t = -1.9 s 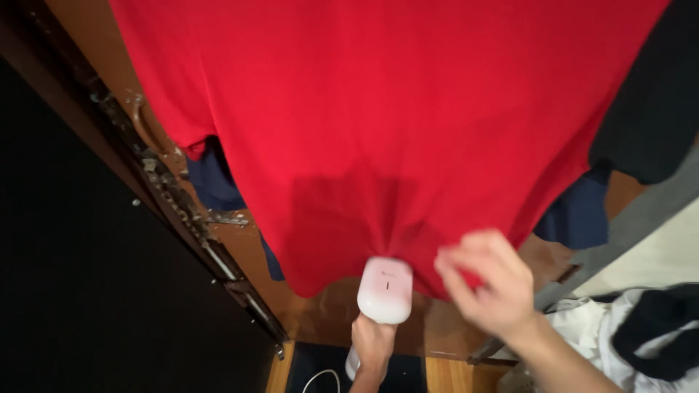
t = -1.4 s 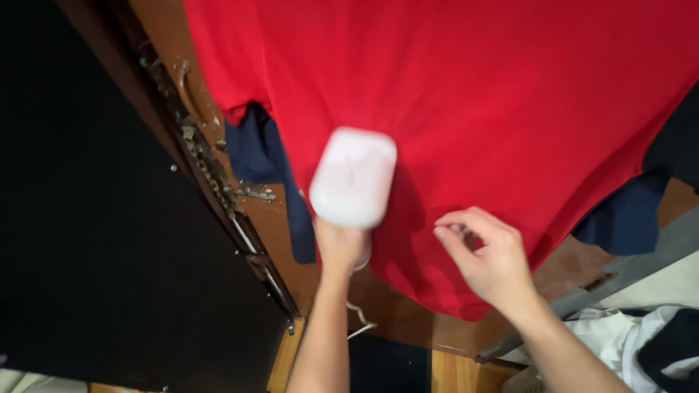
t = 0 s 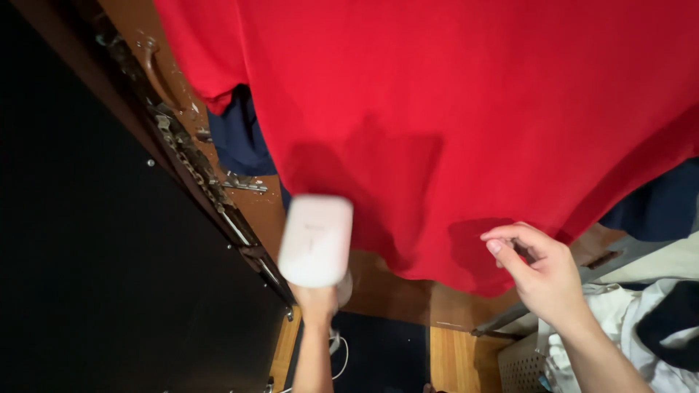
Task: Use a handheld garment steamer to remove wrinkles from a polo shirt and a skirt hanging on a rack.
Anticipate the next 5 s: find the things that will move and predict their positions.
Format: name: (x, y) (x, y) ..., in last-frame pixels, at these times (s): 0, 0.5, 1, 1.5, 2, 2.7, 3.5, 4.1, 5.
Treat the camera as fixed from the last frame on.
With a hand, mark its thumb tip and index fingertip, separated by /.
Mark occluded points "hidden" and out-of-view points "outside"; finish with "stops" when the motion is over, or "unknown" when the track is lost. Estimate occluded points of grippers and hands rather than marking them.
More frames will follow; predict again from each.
white handheld garment steamer: (317, 242) (357, 259) (445, 224) (462, 265) (473, 250) (478, 269) (515, 279) (413, 221) (336, 250)
red polo shirt: (437, 120) (437, 120) (437, 120) (437, 120) (474, 116) (445, 113) (451, 108) (449, 118) (454, 126)
left hand: (340, 252)/(327, 241) (370, 283)/(357, 276) (453, 243)/(442, 228) (470, 282)/(454, 275) (487, 267)/(473, 257) (482, 284)/(471, 275) (519, 295)/(504, 293) (419, 238)/(411, 228) (348, 271)/(336, 266)
right hand: (492, 246)/(486, 240) (568, 246)/(565, 240) (612, 253)/(607, 254) (565, 245)/(582, 235) (619, 234)/(625, 243) (587, 248)/(588, 248) (693, 263)/(684, 267) (549, 238)/(557, 241) (560, 279)/(565, 272)

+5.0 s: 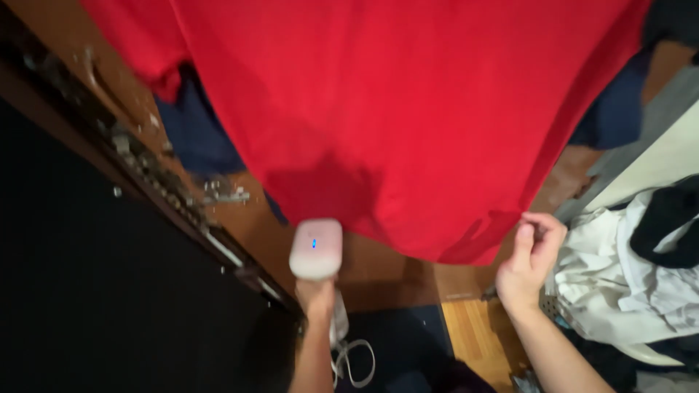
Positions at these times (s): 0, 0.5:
white handheld garment steamer: (316, 252) (330, 223)
left hand: (332, 270)/(320, 268) (337, 240)/(321, 235)
right hand: (526, 226)/(528, 219) (471, 227)/(481, 221)

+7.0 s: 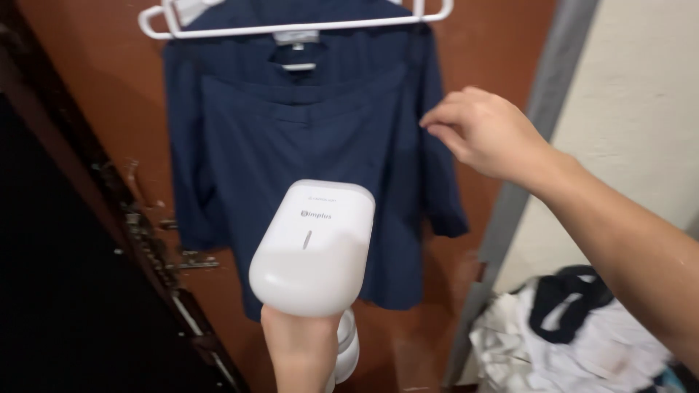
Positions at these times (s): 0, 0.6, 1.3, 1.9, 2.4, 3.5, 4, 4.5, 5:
white handheld garment steamer: (315, 249) (188, 187) (101, 145) (166, 160) (243, 246) (74, 154) (153, 290) (189, 253) (270, 293)
navy blue skirt: (311, 175) (265, 223) (264, 211) (267, 218) (271, 220) (262, 219) (269, 224) (265, 223) (262, 226)
left hand: (326, 353)/(317, 341) (230, 212)/(215, 203) (159, 168)/(131, 163) (195, 192)/(178, 181) (256, 267)/(240, 260) (140, 177)/(118, 176) (170, 310)/(160, 303) (206, 276)/(200, 266) (283, 305)/(272, 293)
right hand: (433, 130)/(427, 125) (274, 128)/(273, 111) (265, 92)/(279, 91) (279, 98)/(290, 98) (286, 99)/(295, 98) (290, 103)/(296, 102) (297, 110)/(305, 106) (294, 123)/(303, 121) (297, 132)/(304, 129)

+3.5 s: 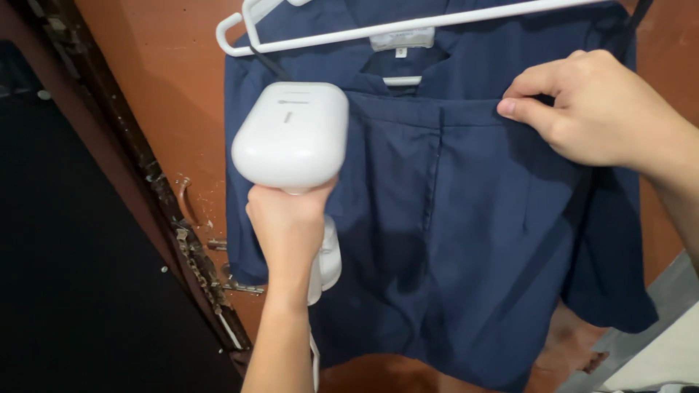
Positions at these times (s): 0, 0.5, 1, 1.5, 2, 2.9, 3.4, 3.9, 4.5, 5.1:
white handheld garment steamer: (292, 140) (310, 268) (350, 247) (413, 311) (442, 288) (358, 157) (392, 287) (421, 353) (388, 368) (350, 357)
navy blue skirt: (437, 238) (443, 245) (438, 242) (439, 249) (439, 237) (450, 241) (452, 245) (436, 250) (426, 241) (426, 241)
left hand: (336, 171)/(317, 165) (320, 292)/(312, 281) (362, 276)/(356, 262) (425, 330)/(414, 311) (451, 300)/(438, 290) (387, 191)/(376, 181) (394, 311)/(390, 296) (428, 374)/(415, 361) (400, 387)/(387, 378) (364, 377)/(350, 372)
right hand: (507, 106)/(511, 105) (513, 115)/(521, 110) (502, 131)/(511, 128) (508, 143)/(516, 140) (509, 127)/(517, 127) (517, 116)/(524, 115) (509, 119)/(516, 118) (495, 138)/(504, 136) (470, 263)/(446, 249) (460, 312)/(466, 281)

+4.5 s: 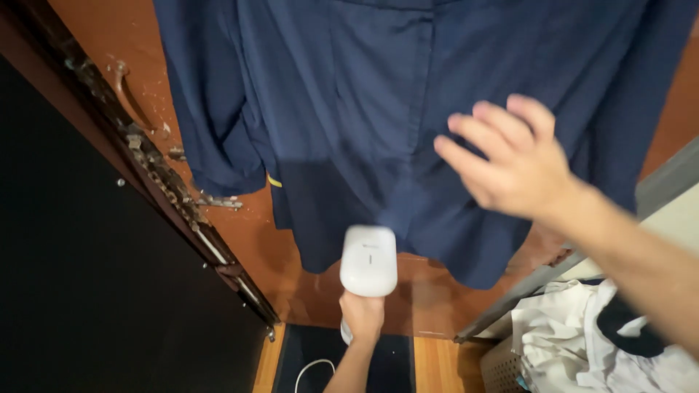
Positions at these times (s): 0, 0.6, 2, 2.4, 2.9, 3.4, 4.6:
white handheld garment steamer: (368, 262) (332, 254) (370, 247) (425, 206) (447, 280) (524, 222) (559, 255)
navy blue skirt: (404, 131) (404, 131) (404, 131) (404, 131) (426, 153) (442, 151) (428, 146)
left hand: (380, 277)/(367, 270) (345, 271)/(332, 267) (378, 260)/(370, 253) (429, 236)/(421, 222) (462, 296)/(441, 285) (527, 250)/(517, 234) (568, 280)/(553, 268)
right hand: (465, 161)/(440, 146) (444, 211)/(455, 181) (467, 221)/(514, 185) (510, 234)/(542, 217) (508, 280)/(513, 259) (554, 290)/(553, 277) (575, 311)/(567, 306)

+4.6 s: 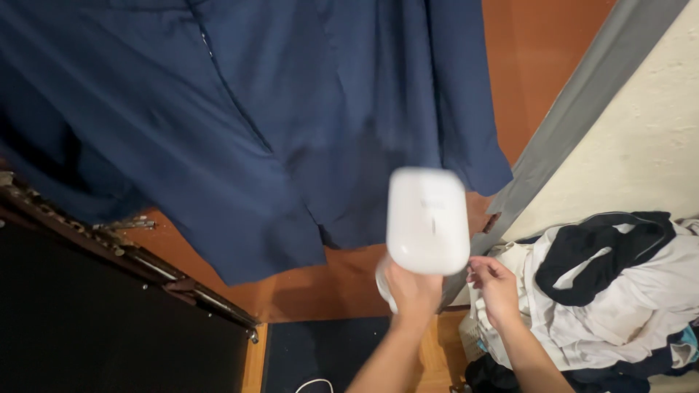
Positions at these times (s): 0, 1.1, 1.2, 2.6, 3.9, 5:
white handheld garment steamer: (427, 223) (294, 203) (312, 240) (339, 132) (273, 167) (384, 263)
navy blue skirt: (278, 136) (236, 144) (236, 144) (254, 134) (177, 144) (177, 144)
left hand: (435, 246)/(425, 237) (305, 224)/(297, 209) (324, 251)/(313, 237) (361, 153)/(340, 134) (299, 198)/(291, 182) (403, 279)/(379, 266)
right hand: (474, 264)/(468, 261) (423, 256)/(417, 224) (405, 265)/(402, 223) (430, 241)/(432, 240) (409, 252)/(410, 245) (459, 246)/(449, 243)

